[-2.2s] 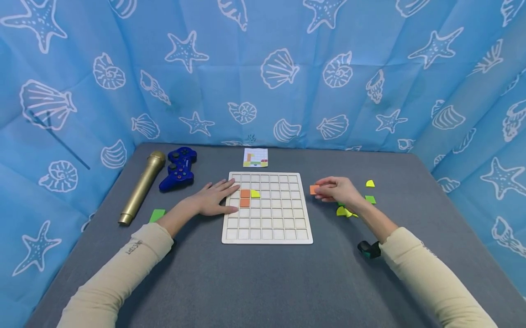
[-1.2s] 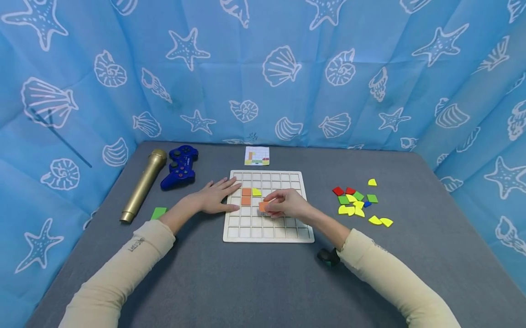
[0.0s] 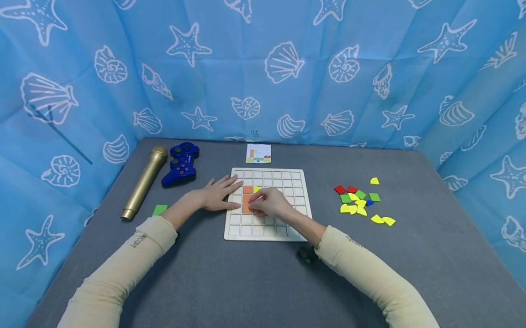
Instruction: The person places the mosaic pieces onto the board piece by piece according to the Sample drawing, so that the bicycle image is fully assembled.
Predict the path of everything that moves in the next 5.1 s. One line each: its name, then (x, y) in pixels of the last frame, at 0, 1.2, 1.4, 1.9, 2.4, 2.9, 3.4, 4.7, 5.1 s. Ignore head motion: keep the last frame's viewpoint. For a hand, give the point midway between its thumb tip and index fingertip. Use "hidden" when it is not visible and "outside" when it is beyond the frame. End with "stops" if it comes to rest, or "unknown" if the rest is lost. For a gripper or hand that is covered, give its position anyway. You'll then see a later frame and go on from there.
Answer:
yellow quarter-circle mosaic piece: (390, 221) (390, 221) (390, 221) (390, 221) (390, 221) (390, 221) (392, 220) (329, 209) (301, 212)
right hand: (254, 204) (289, 197) (303, 193) (349, 185) (384, 194) (391, 210) (391, 217) (333, 207) (306, 211)

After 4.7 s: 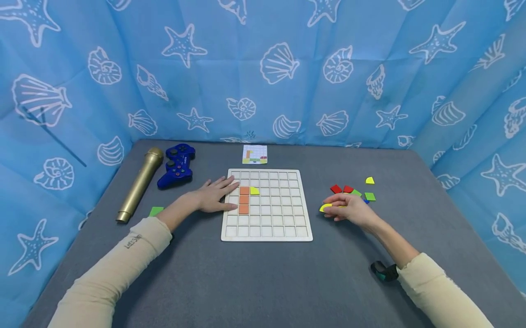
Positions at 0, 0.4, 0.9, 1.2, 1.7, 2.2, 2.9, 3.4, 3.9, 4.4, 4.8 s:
yellow quarter-circle mosaic piece: (325, 208) (298, 211) (264, 213) (247, 215) (232, 218) stops
right hand: (329, 206) (303, 210) (269, 212) (252, 215) (238, 217) (239, 213) (229, 202) (224, 208) (226, 207) (252, 192) (288, 184)

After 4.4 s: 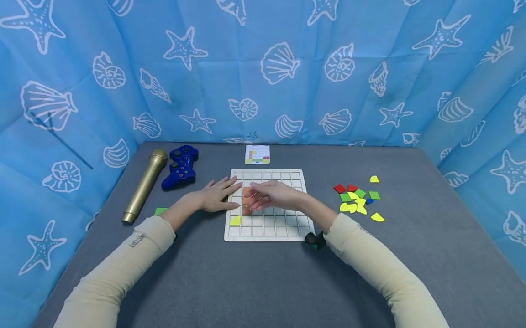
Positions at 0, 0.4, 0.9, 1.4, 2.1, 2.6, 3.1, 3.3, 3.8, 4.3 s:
yellow quarter-circle mosaic piece: (377, 217) (377, 217) (377, 217) (377, 217) (376, 217) (377, 215) (379, 213) (376, 209) (340, 203) (302, 210)
right hand: (254, 192) (290, 184) (335, 182) (370, 188) (380, 210) (380, 213) (381, 212) (378, 209) (345, 204) (307, 212)

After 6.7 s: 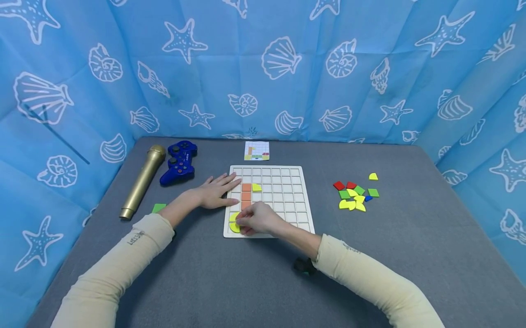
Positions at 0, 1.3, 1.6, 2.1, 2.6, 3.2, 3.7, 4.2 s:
right hand: (241, 222) (242, 223) (237, 219) (242, 216) (280, 201) (335, 193) (370, 190) (369, 197)

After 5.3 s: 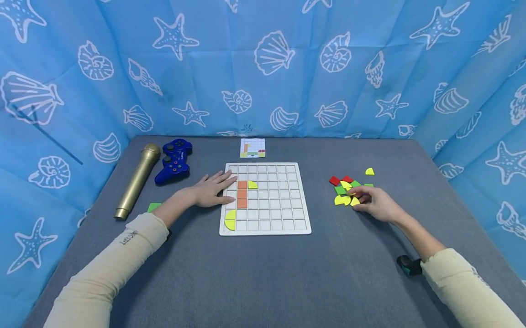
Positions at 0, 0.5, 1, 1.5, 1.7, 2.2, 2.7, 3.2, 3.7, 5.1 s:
yellow quarter-circle mosaic piece: (355, 201) (355, 200) (353, 198) (328, 195) (314, 197) (288, 201) (261, 207) (246, 211) (241, 213) (241, 214)
right hand: (356, 201) (358, 201) (356, 199) (332, 196) (319, 197) (291, 201) (267, 207) (251, 210) stops

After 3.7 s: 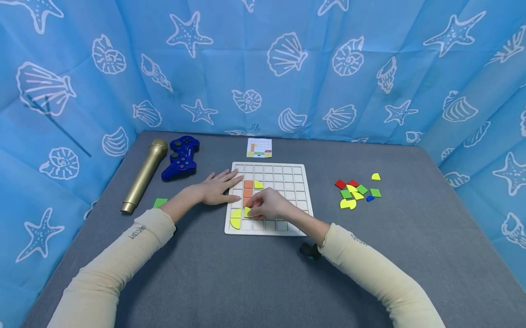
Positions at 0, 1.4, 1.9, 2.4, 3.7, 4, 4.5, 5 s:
right hand: (252, 212) (255, 210) (254, 206) (263, 203) (362, 194) (367, 193) (364, 191) (361, 195)

